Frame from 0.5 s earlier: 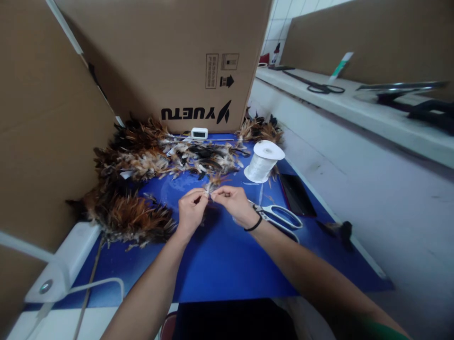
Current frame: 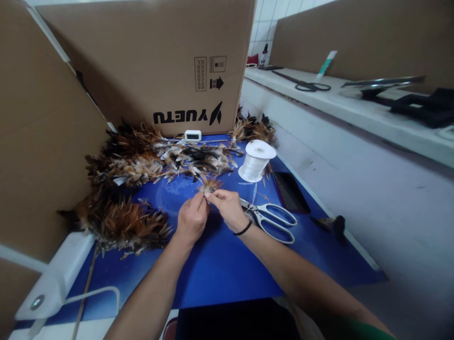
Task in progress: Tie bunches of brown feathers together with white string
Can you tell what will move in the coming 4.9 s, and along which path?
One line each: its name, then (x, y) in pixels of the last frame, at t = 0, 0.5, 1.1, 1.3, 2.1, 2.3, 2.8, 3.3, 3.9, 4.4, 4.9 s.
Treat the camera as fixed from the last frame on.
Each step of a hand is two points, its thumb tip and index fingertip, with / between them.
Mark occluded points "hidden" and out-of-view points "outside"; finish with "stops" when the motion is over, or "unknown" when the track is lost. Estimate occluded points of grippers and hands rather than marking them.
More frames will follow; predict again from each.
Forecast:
left hand: (206, 203)/(209, 203) (197, 194)/(205, 196) (208, 198)/(205, 199) (208, 198)/(207, 201) (210, 200)/(211, 203) (207, 201)/(209, 203) (208, 204)/(207, 197) (208, 202)/(209, 203) stops
right hand: (206, 193)/(210, 202) (212, 191)/(220, 198) (210, 194)/(216, 201) (210, 195)/(217, 202) (211, 194)/(215, 201) (209, 196)/(213, 202) (212, 194)/(214, 201) (211, 196)/(216, 205) (212, 196)/(217, 204) (210, 198)/(213, 205) (210, 199)/(209, 203)

